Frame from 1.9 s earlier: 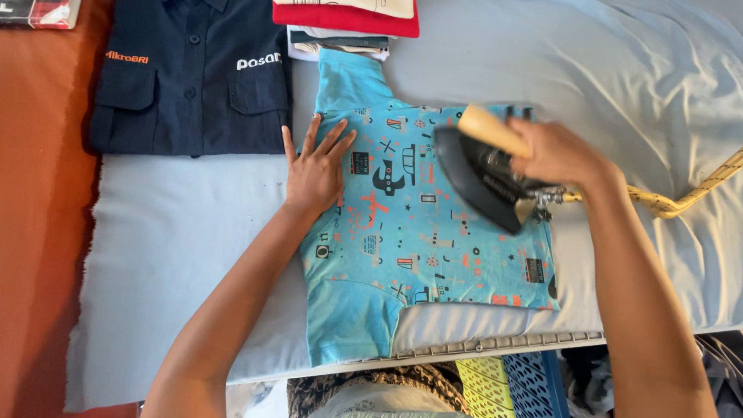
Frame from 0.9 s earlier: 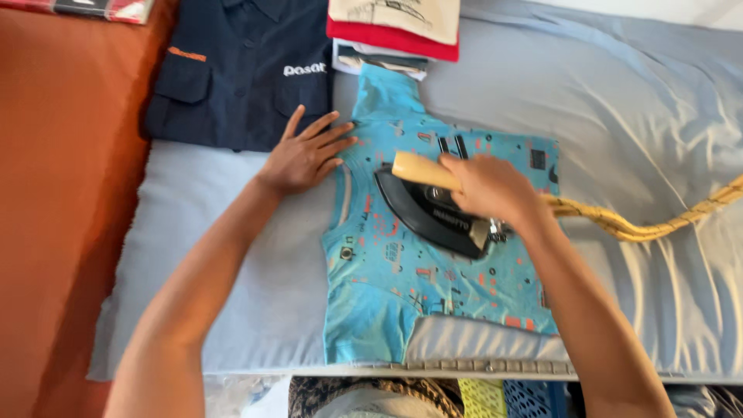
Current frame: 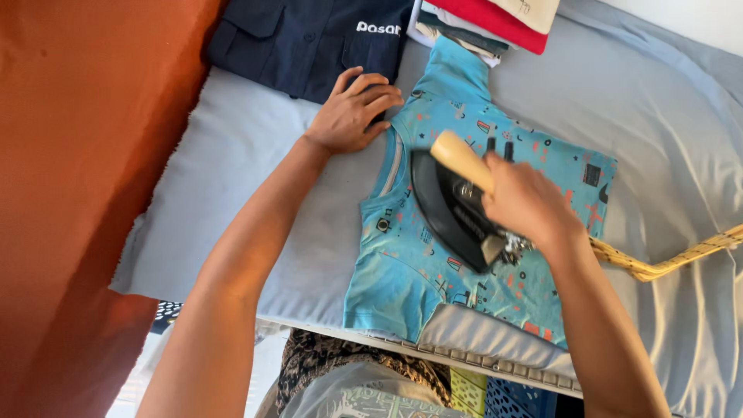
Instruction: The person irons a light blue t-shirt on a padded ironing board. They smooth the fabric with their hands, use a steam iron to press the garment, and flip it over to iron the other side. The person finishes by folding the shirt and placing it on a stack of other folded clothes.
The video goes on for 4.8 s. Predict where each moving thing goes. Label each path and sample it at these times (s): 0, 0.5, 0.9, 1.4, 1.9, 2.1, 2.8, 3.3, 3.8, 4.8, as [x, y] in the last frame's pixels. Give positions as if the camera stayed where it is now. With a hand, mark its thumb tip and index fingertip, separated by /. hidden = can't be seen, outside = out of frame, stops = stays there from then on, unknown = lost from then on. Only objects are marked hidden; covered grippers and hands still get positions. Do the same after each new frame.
black steam iron with wooden handle: [462, 204] [440, 246] [556, 245] [588, 274] [584, 290] [610, 238] [586, 250] [602, 197] [556, 180] [503, 147]
light blue printed t-shirt: [453, 226] [473, 198] [467, 214] [472, 201] [472, 221] [477, 227] [480, 218] [475, 214] [470, 215] [482, 220]
left hand: [388, 129]/[398, 103] [410, 141]/[433, 130] [455, 199]/[445, 144] [452, 190]/[446, 138] [523, 200]/[525, 151] [515, 203]/[518, 154] [477, 158]/[490, 114] [476, 128]/[479, 86] [461, 90]/[477, 70] [423, 123]/[425, 99]
right hand: [491, 194]/[490, 168] [472, 247]/[455, 221] [600, 239]/[602, 222] [628, 289]/[624, 257] [632, 291]/[637, 274] [657, 235]/[667, 222] [610, 243]/[629, 221] [629, 197]/[638, 170] [593, 176]/[599, 162] [535, 131]/[529, 106]

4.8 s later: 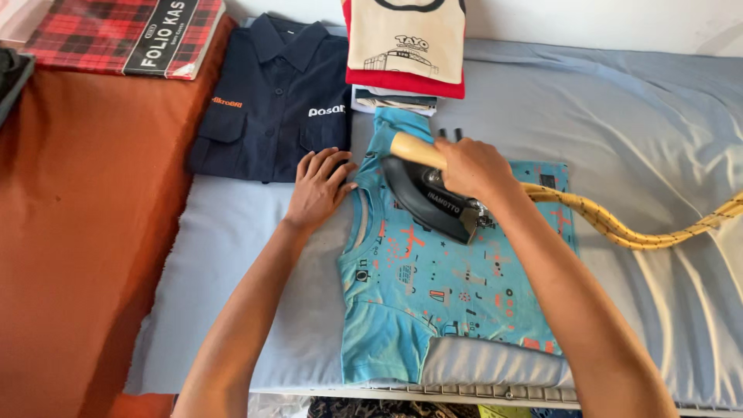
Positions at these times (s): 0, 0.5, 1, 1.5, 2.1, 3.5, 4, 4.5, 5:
black steam iron with wooden handle: [432, 189] [418, 197] [425, 238] [417, 289] [438, 268] [518, 314] [566, 236] [545, 292] [575, 235]
light blue printed t-shirt: [437, 255] [439, 267] [437, 292] [435, 236] [454, 247] [442, 247] [451, 252] [449, 253] [460, 264]
left hand: [360, 185]/[357, 166] [364, 171]/[357, 164] [360, 162]/[354, 156] [347, 199]/[341, 178] [359, 211]/[329, 176] [422, 219]/[414, 184] [422, 219]/[415, 186] [426, 224]/[418, 190] [427, 223]/[422, 192]
right hand: [452, 170]/[442, 152] [441, 175]/[440, 158] [442, 221]/[430, 210] [441, 265]/[432, 250] [458, 250]/[449, 235] [562, 309]/[557, 294] [602, 229]/[607, 211] [578, 283]/[594, 269] [608, 229]/[619, 209]

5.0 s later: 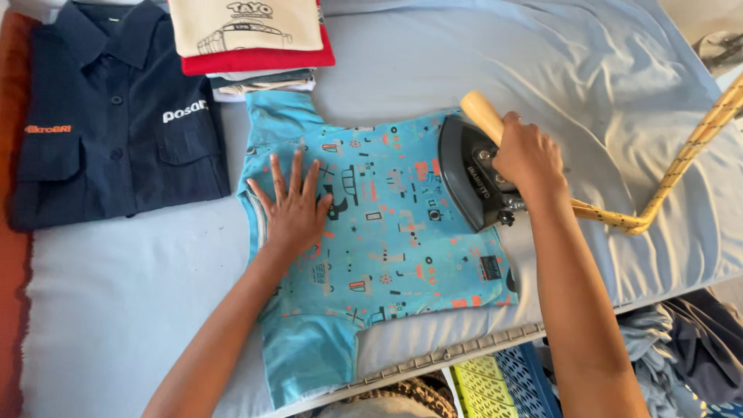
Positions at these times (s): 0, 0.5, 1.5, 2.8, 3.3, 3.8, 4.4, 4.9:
black steam iron with wooden handle: [477, 166] [470, 203] [433, 206] [313, 182] [295, 177] [298, 174] [276, 297] [426, 196]
light blue printed t-shirt: [371, 229] [350, 227] [354, 222] [331, 232] [336, 235] [333, 246] [312, 226] [336, 224]
left hand: [330, 192]/[317, 159] [406, 186]/[417, 171] [276, 185]/[261, 140] [223, 161]/[221, 136] [208, 161]/[198, 127] [209, 154]/[183, 127] [226, 170]/[199, 135] [273, 181]/[266, 150]
right hand: [505, 153]/[511, 130] [504, 190]/[502, 167] [462, 180]/[454, 164] [316, 162]/[318, 136] [309, 147]/[292, 131] [310, 148]/[300, 126] [300, 270]/[283, 261] [446, 171]/[451, 150]

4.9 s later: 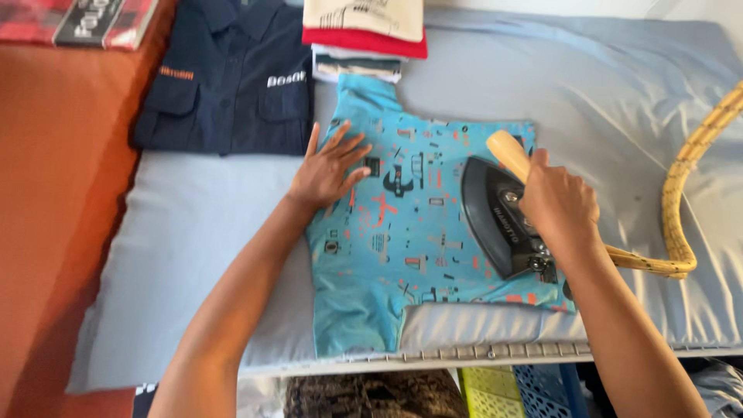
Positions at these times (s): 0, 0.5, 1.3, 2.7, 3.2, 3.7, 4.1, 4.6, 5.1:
black steam iron with wooden handle: [506, 210] [486, 244] [438, 186] [401, 176] [414, 161] [525, 157] [525, 204] [550, 154] [536, 243]
light blue printed t-shirt: [420, 217] [417, 214] [431, 229] [435, 226] [430, 222] [444, 214] [441, 214] [438, 214] [430, 209]
left hand: [369, 173]/[367, 146] [356, 165]/[358, 141] [338, 149]/[345, 130] [322, 144]/[322, 134] [365, 110]/[350, 75] [389, 152]/[382, 117] [386, 156]/[380, 119] [384, 158]/[379, 122] [372, 157]/[368, 120]
right hand: [531, 189]/[539, 171] [491, 229]/[506, 201] [438, 170]/[445, 142] [405, 157]/[406, 118] [430, 133]/[419, 94] [550, 127]/[558, 91] [551, 177]/[556, 138] [583, 133]/[599, 104] [569, 236]/[555, 210]

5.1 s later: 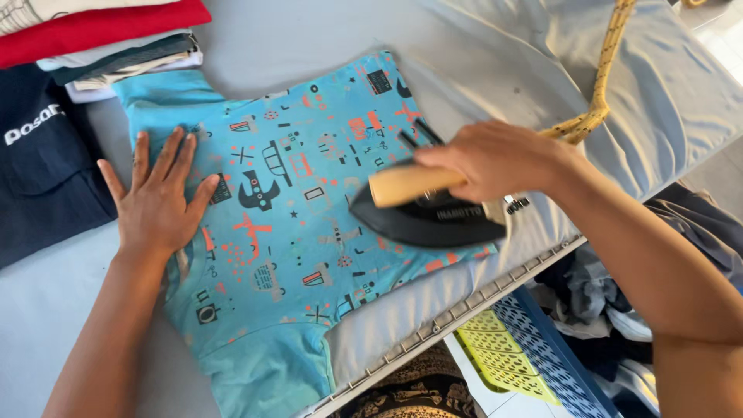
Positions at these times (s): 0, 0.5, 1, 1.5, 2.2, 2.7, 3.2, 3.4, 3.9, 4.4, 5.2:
black steam iron with wooden handle: [430, 207] [420, 158] [415, 222] [354, 137] [307, 207] [283, 226] [272, 207] [231, 166] [235, 184] [290, 292] [270, 316]
light blue printed t-shirt: [316, 209] [316, 207] [319, 211] [325, 210] [315, 242] [342, 250] [333, 242] [324, 225] [320, 232] [303, 198] [274, 221]
left hand: [217, 181]/[191, 138] [229, 228]/[198, 175] [222, 247]/[196, 190] [216, 246]/[186, 202] [202, 240]/[177, 200] [152, 234]/[158, 208] [154, 233]/[153, 207] [153, 234]/[153, 206] [143, 233]/[92, 191] [147, 228]/[139, 203] outside
right hand: [457, 186]/[435, 164] [442, 134]/[438, 100] [444, 196]/[433, 177] [370, 114]/[359, 85] [333, 160]/[316, 141] [305, 187]/[274, 169] [291, 150]/[285, 131] [240, 114]/[234, 93] [249, 133]/[231, 112] [310, 257]/[284, 244] [278, 266]/[255, 262]

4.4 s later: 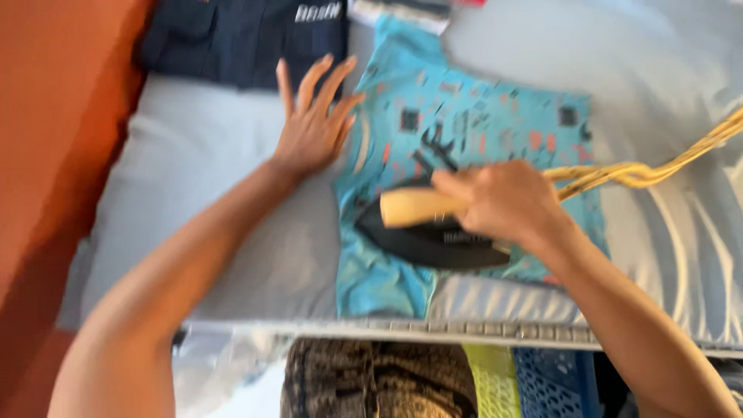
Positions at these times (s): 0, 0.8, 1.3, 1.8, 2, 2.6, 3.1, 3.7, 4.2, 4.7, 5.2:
black steam iron with wooden handle: [432, 223] [407, 226] [417, 255] [575, 199] [617, 189] [703, 217] [720, 202] stops
light blue printed t-shirt: [459, 168] [447, 166] [469, 177] [466, 188] [475, 186] [468, 183] [453, 186] [487, 156] outside [476, 181] [458, 186]
left hand: [346, 121]/[356, 100] [357, 318]/[348, 308] [370, 145]/[362, 114] [387, 178]/[384, 138] [382, 174]/[379, 136] [383, 106]/[399, 81] [427, 83]/[439, 60] [374, 32]/[366, 18] outside [319, 233]/[341, 232] [396, 69]/[407, 61]
right hand: [453, 210]/[441, 188] [425, 202]/[410, 188] [444, 236]/[432, 228] [619, 176]/[635, 162] [671, 177]/[685, 160] [686, 168]/outside [575, 113]/[575, 102] [686, 82]/[679, 79] outside [608, 299]/[584, 267] [602, 142]/[603, 123]

